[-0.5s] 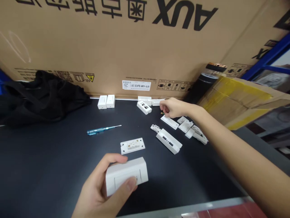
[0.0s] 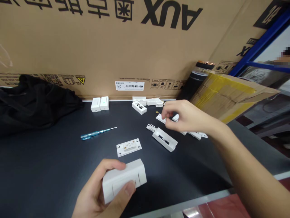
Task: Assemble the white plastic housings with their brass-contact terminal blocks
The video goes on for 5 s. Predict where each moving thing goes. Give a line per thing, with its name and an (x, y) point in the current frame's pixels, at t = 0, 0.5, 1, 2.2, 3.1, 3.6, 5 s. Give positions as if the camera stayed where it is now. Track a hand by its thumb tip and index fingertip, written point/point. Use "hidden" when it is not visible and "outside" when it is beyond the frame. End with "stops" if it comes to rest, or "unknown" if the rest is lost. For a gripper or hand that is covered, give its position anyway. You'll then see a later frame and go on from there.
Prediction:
white plastic housing: hidden (121, 180) (121, 174) (124, 175) (127, 180) (125, 182) (125, 184)
tiny metal screw: hidden hidden hidden (137, 174) (139, 174) (138, 177) (138, 180)
right hand: (169, 118)/(165, 118) (144, 161)/(138, 168) (144, 166)/(135, 169) (143, 177)/(138, 180) (145, 175)/(144, 177) (144, 178)/(143, 183) (146, 181)/(138, 183)

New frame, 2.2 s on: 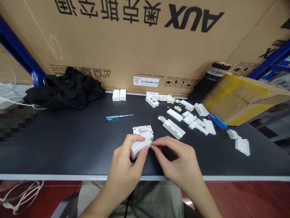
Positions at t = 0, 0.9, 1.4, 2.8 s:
white plastic housing: (142, 144) (143, 148) (142, 149) (142, 150)

